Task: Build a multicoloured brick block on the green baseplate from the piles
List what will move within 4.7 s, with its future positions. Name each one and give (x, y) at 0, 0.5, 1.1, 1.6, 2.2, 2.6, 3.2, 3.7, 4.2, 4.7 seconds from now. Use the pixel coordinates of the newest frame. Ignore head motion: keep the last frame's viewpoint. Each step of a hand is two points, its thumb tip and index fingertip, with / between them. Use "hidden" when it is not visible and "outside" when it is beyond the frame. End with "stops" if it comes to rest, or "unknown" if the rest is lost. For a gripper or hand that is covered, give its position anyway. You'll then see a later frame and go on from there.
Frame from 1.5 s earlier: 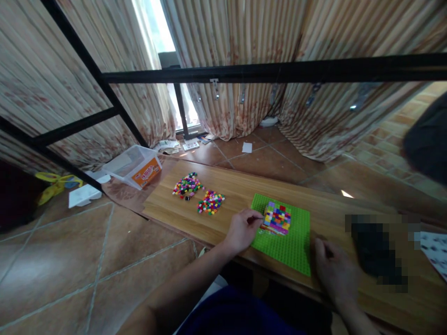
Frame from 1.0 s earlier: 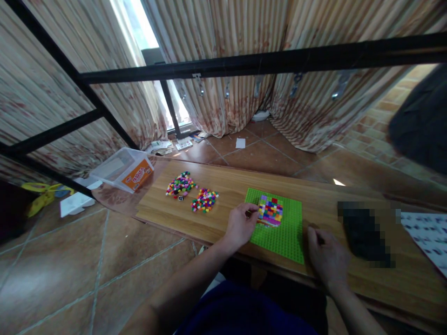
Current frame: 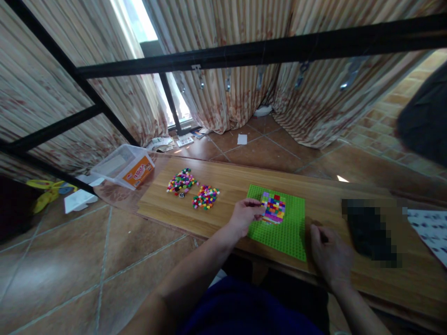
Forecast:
small pale pinkish-white brick: (219, 192) (219, 192) (219, 192) (219, 192) (219, 192) (219, 192) (220, 200) (223, 210) (223, 213) (247, 215)
left hand: (270, 208)/(260, 206) (271, 208)/(261, 206) (268, 207)/(260, 208) (256, 209)/(257, 213) (200, 210)/(202, 208) (192, 200)/(197, 200) (199, 207)/(201, 189) (217, 206)/(212, 186) (218, 210)/(218, 195) (216, 209)/(217, 195)
right hand: (313, 227)/(312, 231) (314, 228)/(312, 232) (312, 228)/(312, 231) (313, 228)/(312, 231) (320, 229)/(319, 236) (230, 208)/(229, 206) (221, 200)/(222, 203) (225, 210)/(225, 212) (224, 212)/(225, 214) (222, 214)/(220, 220)

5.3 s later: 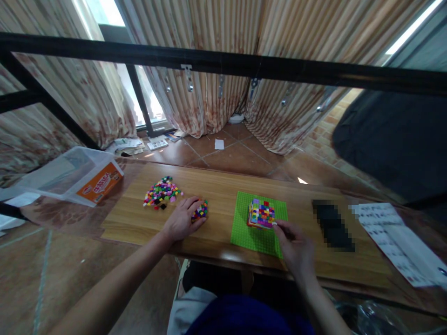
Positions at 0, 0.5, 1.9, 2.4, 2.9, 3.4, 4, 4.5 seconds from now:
right hand: (275, 224)/(274, 224) (273, 221)/(275, 222) (273, 223)/(273, 225) (272, 222)/(272, 224) (271, 221)/(271, 223) (272, 234)/(274, 224) (260, 232)/(259, 223) (209, 205)/(203, 202)

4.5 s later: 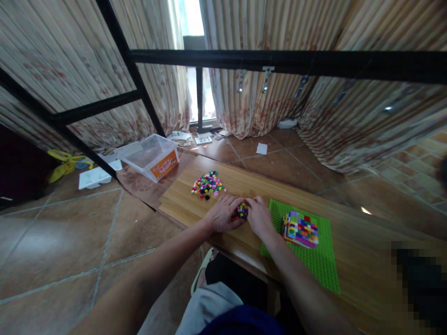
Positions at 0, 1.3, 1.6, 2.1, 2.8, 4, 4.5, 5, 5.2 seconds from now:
right hand: (249, 206)/(243, 202) (322, 243)/(312, 238) (315, 241)/(305, 236) (314, 240)/(310, 237) (316, 245)/(308, 239) (256, 235)/(251, 231) (247, 216)/(242, 212) (250, 221)/(244, 222) (252, 227)/(244, 226)

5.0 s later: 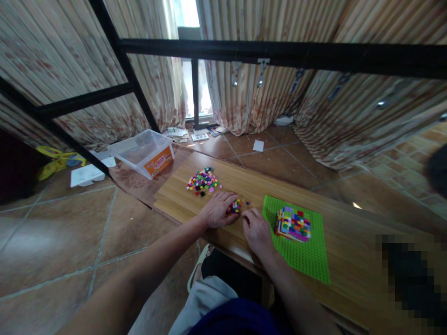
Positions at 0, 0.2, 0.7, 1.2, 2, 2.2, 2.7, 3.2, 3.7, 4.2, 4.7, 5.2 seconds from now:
small yellow brick: (242, 213) (242, 216) (283, 238) (301, 231) (307, 230) (302, 230) (303, 231) hidden hidden hidden hidden hidden
small purple brick: (248, 203) (248, 203) (248, 203) (248, 203) (248, 203) (248, 203) (248, 203) (248, 203) (248, 203) (248, 201) (266, 218) (294, 244)
right hand: (245, 217)/(239, 218) (247, 223)/(239, 222) (287, 245)/(280, 241) (303, 236)/(298, 234) (311, 241)/(306, 233) (305, 242)/(300, 232) (305, 240)/(299, 233) (313, 250)/(310, 237) (257, 237)/(252, 228) (248, 203)/(244, 199) (245, 229)/(240, 229) (298, 251)/(290, 241)

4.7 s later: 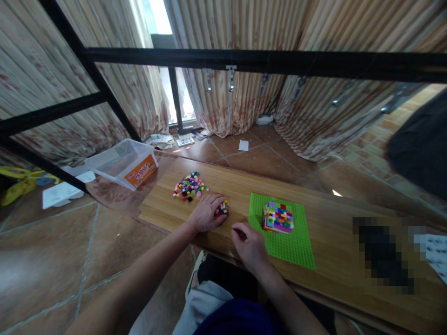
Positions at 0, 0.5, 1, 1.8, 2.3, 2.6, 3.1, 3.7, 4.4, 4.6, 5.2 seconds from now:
small purple brick: (253, 216) (280, 237) (291, 228) (281, 222) (281, 221) (285, 223) (282, 224) (282, 223) hidden hidden hidden
right hand: (234, 230)/(230, 230) (283, 244)/(276, 235) (291, 230)/(292, 229) (285, 228)/(279, 226) (284, 229)/(278, 225) (290, 231)/(286, 224) (288, 235)/(283, 226) (287, 232)/(280, 225) (264, 250)/(257, 239) (247, 240)/(241, 230) (231, 208)/(227, 204)

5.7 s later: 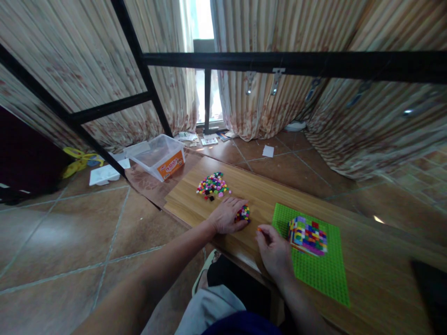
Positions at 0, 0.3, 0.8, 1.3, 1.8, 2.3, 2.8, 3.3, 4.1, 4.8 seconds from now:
small red-orange brick: (259, 229) (277, 243) (320, 247) (307, 239) (309, 239) (308, 241) (310, 241) hidden hidden hidden
right hand: (258, 231)/(256, 230) (279, 252)/(274, 245) (323, 253)/(318, 251) (309, 243)/(306, 240) (311, 244)/(307, 241) (311, 248)/(307, 243) (310, 247)/(305, 242) (296, 247)/(290, 238) (248, 206)/(244, 207) (249, 205)/(246, 209)

